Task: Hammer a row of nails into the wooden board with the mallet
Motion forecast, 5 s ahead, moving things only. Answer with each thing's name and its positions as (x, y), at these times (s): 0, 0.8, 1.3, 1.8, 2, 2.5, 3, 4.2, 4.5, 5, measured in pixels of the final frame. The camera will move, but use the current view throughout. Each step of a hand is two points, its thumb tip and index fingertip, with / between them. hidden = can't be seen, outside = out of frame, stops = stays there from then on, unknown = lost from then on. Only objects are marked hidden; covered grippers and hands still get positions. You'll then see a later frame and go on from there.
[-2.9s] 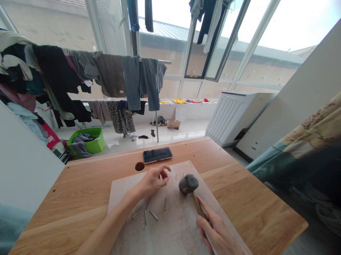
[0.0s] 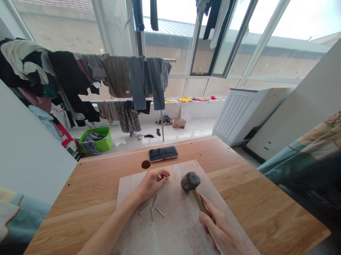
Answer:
rubber mallet: (198, 197) (182, 187) (190, 203) (189, 202) (190, 202) (190, 202) (181, 191) (185, 204) stops
steel nail: (154, 200) (154, 200) (157, 194) (159, 174) (159, 177) (160, 180) (160, 179) (158, 182) stops
steel nail: (160, 212) (160, 212) (160, 212) (160, 212) (160, 212) (160, 212) (160, 212) (159, 195) (159, 190) (152, 181)
left hand: (167, 178)/(169, 179) (166, 180)/(170, 172) (151, 201)/(156, 202) (158, 178)/(162, 175) (159, 178)/(160, 179) (158, 183)/(161, 182) (159, 182)/(163, 179) (158, 214)/(161, 217) (157, 195)/(162, 194) (152, 182)/(155, 183)
right hand: (199, 211)/(197, 194) (183, 200)/(180, 183) (194, 220)/(190, 203) (193, 219)/(189, 201) (194, 219)/(190, 202) (193, 219)/(190, 202) (181, 205)/(179, 187) (187, 221)/(185, 205) stops

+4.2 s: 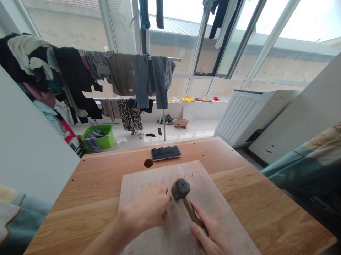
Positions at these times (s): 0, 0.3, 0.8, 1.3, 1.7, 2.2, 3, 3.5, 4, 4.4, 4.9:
rubber mallet: (188, 204) (187, 203) (187, 203) (187, 203) (186, 203) (166, 190) (184, 200) (183, 199) (184, 199) (171, 190) (162, 195)
steel nail: (161, 193) (161, 189) (155, 179) (154, 181) (154, 182) (152, 181) (149, 184) stops
steel nail: (154, 212) (154, 212) (154, 212) (154, 212) (154, 212) (154, 212) (149, 191) (146, 180) (146, 182) stops
left hand: (161, 213)/(163, 216) (159, 193)/(164, 193) (155, 181)/(157, 181) (154, 182)/(157, 183) (154, 182)/(158, 177) (151, 183)/(155, 180) (154, 211)/(158, 217) (148, 180)/(149, 181) (148, 182)/(150, 183) (148, 184)/(152, 183) (145, 185)/(148, 184)

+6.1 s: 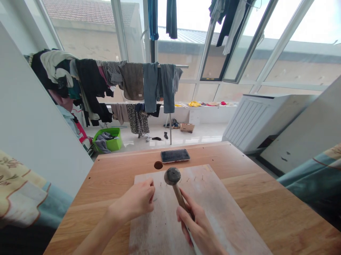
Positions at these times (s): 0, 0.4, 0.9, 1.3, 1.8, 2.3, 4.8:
rubber mallet: (178, 193) (178, 194) (179, 193) (179, 193) (167, 192) (166, 195) (275, 216)
pale wooden board: (186, 215) (186, 215) (186, 215) (186, 215) (186, 215) (186, 215) (264, 220)
steel nail: (155, 200) (148, 188) (150, 185) (152, 183) (152, 185) (152, 185) (216, 176)
left hand: (146, 199)/(147, 203) (143, 190)/(147, 195) (148, 185)/(150, 193) (152, 185)/(156, 186) (153, 187)/(154, 186) (152, 187)/(154, 187) (230, 230)/(228, 211)
right hand: (177, 205)/(176, 188) (177, 205)/(176, 187) (178, 205)/(176, 188) (178, 206)/(176, 188) (165, 204)/(165, 186) (163, 207)/(162, 188) (308, 206)/(304, 203)

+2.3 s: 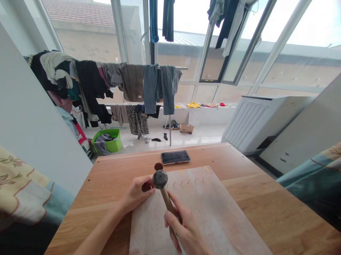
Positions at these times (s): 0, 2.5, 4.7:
rubber mallet: (166, 197) (214, 236) (214, 236)
pale wooden board: (186, 215) (266, 222) (188, 224)
steel nail: (152, 187) (217, 178) hidden
left hand: (153, 190)/(154, 189) (231, 232)/(229, 213) (174, 183)/(174, 182)
right hand: (164, 210)/(163, 190) (308, 208)/(304, 205) (179, 184)/(177, 188)

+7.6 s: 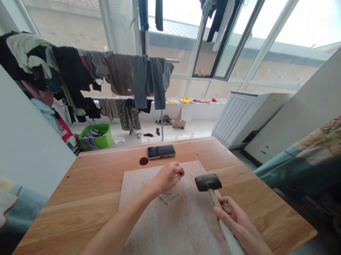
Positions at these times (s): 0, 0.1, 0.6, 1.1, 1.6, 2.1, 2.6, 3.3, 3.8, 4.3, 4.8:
rubber mallet: (215, 201) (217, 199) (218, 198) (215, 195) (211, 177) (209, 178) (214, 178) (212, 180) (211, 180) (202, 181) (199, 183)
left hand: (182, 175)/(185, 179) (185, 175)/(189, 178) (188, 175)/(193, 178) (191, 175)/(197, 172) (192, 175)/(197, 170) (192, 176)/(198, 170) (179, 196)/(178, 195) (184, 172)/(187, 169) (185, 174)/(189, 175) (184, 175)/(190, 170) (183, 175)/(190, 171)
right hand: (214, 205)/(215, 208) (215, 206)/(216, 205) (214, 207)/(208, 203) (212, 204)/(208, 206) (209, 186)/(202, 184) (206, 189)/(200, 193) (209, 185)/(208, 194) (208, 186)/(206, 195) (208, 186)/(205, 194) (201, 192)/(192, 187) (200, 194)/(191, 186)

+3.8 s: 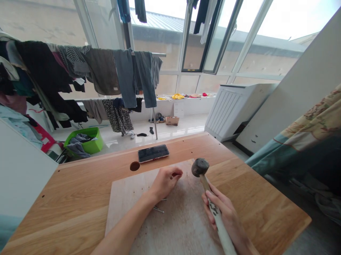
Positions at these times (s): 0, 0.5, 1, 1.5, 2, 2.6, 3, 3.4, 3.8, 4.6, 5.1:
rubber mallet: (207, 188) (197, 191) (195, 193) (198, 191) (199, 190) (199, 191) (187, 190) (184, 193) stops
left hand: (180, 176)/(184, 177) (179, 178)/(184, 172) (178, 178)/(184, 172) (163, 201)/(164, 203) (169, 177)/(172, 177) (171, 179)/(174, 181) (171, 180)/(175, 173) (167, 182)/(172, 174) (158, 195)/(160, 194) (162, 181)/(168, 182) (163, 180)/(167, 182)
right hand: (205, 189)/(202, 197) (197, 198)/(188, 191) (196, 199)/(187, 190) (198, 198)/(191, 185) (199, 197)/(191, 185) (199, 197)/(191, 186) (187, 197)/(179, 186) (185, 201)/(177, 188) (188, 202)/(179, 188) stops

